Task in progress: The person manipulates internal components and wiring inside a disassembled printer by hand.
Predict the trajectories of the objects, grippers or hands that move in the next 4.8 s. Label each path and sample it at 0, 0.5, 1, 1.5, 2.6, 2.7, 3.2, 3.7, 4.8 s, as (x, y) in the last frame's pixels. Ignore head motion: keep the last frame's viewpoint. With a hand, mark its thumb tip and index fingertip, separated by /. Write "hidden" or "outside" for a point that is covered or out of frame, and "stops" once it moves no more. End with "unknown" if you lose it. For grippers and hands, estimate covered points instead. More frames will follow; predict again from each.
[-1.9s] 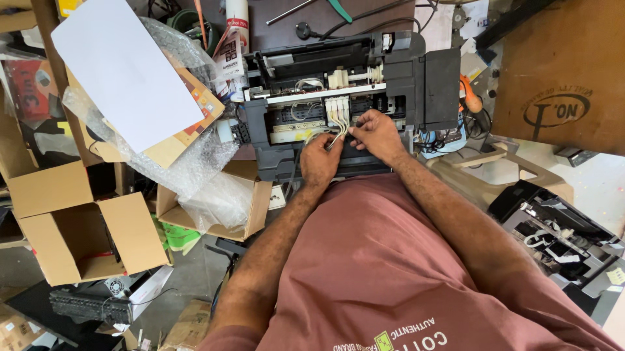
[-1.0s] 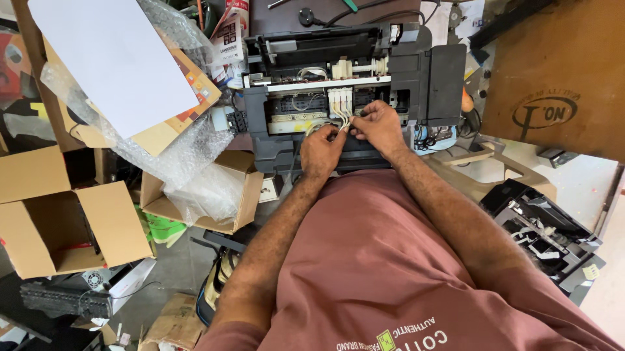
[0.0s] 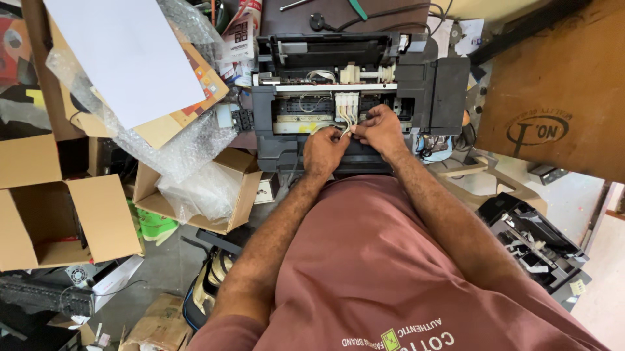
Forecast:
left hand: (348, 135)/(341, 137) (336, 129)/(333, 129) (342, 135)/(337, 132) (341, 133)/(338, 131) (341, 129)/(335, 128) (341, 129)/(336, 129) (341, 132)/(338, 131) (343, 136)/(341, 131) (344, 137)/(340, 132)

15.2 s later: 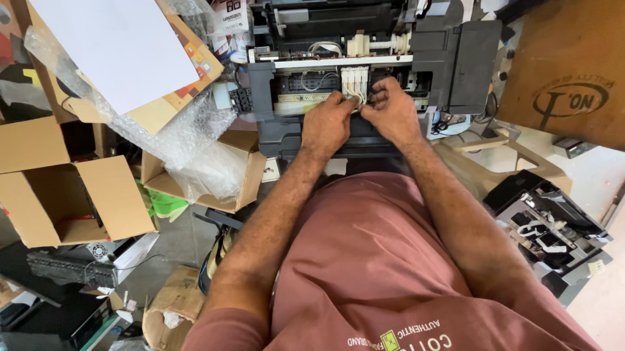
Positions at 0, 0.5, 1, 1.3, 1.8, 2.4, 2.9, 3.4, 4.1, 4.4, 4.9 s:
left hand: (348, 109)/(357, 98) (349, 110)/(360, 100) (348, 116)/(362, 103) (356, 109)/(360, 104) (355, 103)/(350, 102) (353, 105)/(348, 106) (351, 107)/(348, 105) (357, 106)/(351, 106) (349, 97)/(344, 96) (349, 95)/(347, 95) (356, 99)/(354, 96)
right hand: (361, 107)/(376, 87) (366, 101)/(375, 86) (361, 96)/(375, 82) (360, 95)/(384, 75) (363, 91)/(382, 68) (363, 94)/(379, 73) (362, 96)/(380, 74) (362, 92)/(377, 72) (363, 88)/(378, 68) (366, 86)/(381, 66) (378, 95)/(366, 94)

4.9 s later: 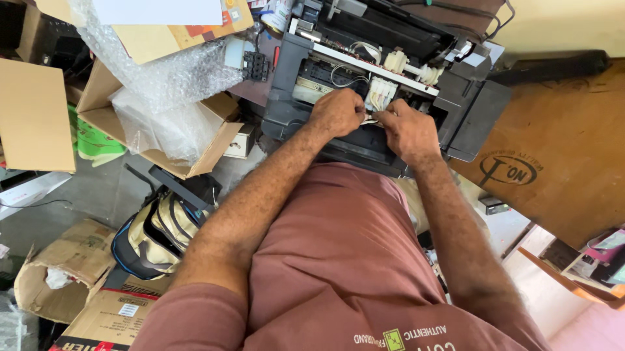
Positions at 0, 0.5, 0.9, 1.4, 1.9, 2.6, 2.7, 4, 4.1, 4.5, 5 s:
right hand: (386, 123)/(376, 116) (389, 126)/(375, 117) (389, 133)/(374, 119) (392, 129)/(388, 113) (379, 111)/(382, 103) (380, 114)/(387, 108) (380, 113)/(387, 107) (372, 115)/(388, 103) stops

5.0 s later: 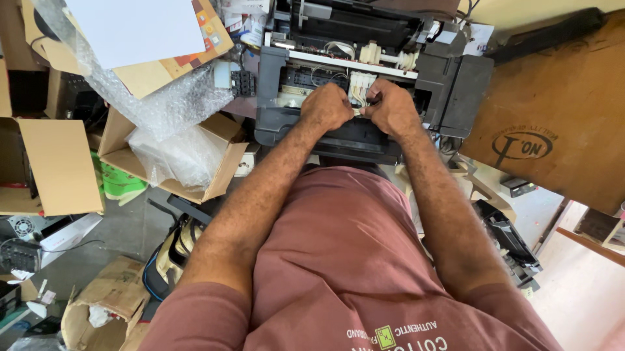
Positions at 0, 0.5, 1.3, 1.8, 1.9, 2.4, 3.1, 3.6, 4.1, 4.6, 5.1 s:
right hand: (362, 113)/(372, 98) (372, 105)/(373, 97) (366, 110)/(377, 104) (366, 114)/(376, 107) stops

